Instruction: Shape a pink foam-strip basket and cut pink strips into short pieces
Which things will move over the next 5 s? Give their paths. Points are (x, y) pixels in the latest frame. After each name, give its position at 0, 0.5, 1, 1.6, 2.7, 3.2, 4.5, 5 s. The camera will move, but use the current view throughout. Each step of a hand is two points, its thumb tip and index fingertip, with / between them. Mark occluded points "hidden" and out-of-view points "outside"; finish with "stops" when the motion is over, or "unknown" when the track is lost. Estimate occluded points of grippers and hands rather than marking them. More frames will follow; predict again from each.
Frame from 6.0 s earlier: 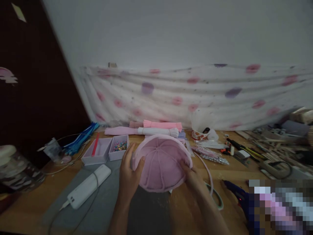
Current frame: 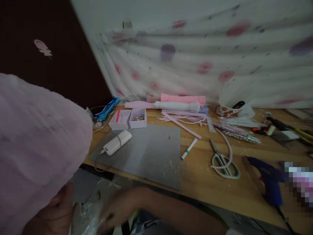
pink foam-strip basket: hidden hidden (120, 111) (186, 123) (193, 114) (195, 116) (207, 113) (210, 112)
right hand: (99, 195)/(104, 182) (115, 185)/(118, 172) (143, 218)/(143, 219) (191, 140)/(189, 140) (194, 134)/(193, 133) (197, 135)/(196, 136) (209, 135)/(205, 135) (210, 134)/(208, 133)

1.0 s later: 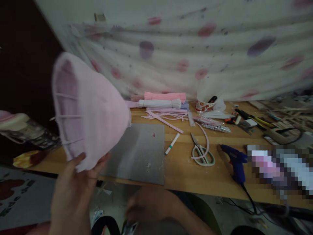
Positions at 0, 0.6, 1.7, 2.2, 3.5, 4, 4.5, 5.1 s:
pink foam-strip basket: (90, 112) (167, 119) (172, 110) (174, 112) (184, 109) (186, 107) (181, 105) (175, 109)
left hand: (88, 150)/(86, 147) (149, 145)/(142, 139) (137, 162)/(131, 165) (141, 155)/(142, 159) (157, 153)/(156, 156) (129, 144)/(124, 144) unknown
right hand: (127, 220)/(127, 221) (173, 135)/(171, 135) (173, 130)/(173, 129) (176, 131)/(176, 131) (186, 129)/(184, 129) (187, 128)/(186, 127) (181, 127)/(178, 129) (176, 131)/(175, 131)

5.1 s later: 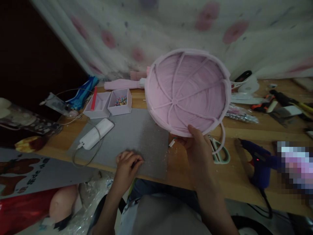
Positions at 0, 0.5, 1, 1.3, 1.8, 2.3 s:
pink foam-strip basket: (188, 93) (189, 94) (193, 92) (188, 94) (195, 94) (259, 57)
left hand: (143, 161)/(142, 164) (145, 161)/(144, 162) (145, 161)/(143, 163) (153, 160)/(151, 162) unknown
right hand: (187, 125)/(185, 124) (189, 126)/(186, 124) (189, 127)/(186, 125) (187, 129)/(185, 126) (195, 129)/(194, 127) (231, 124)/(227, 126)

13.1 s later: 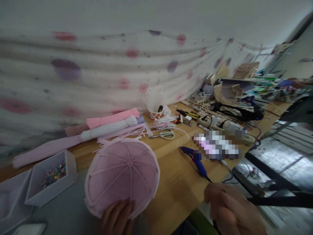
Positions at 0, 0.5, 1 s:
pink foam-strip basket: (123, 178) (119, 180) (117, 182)

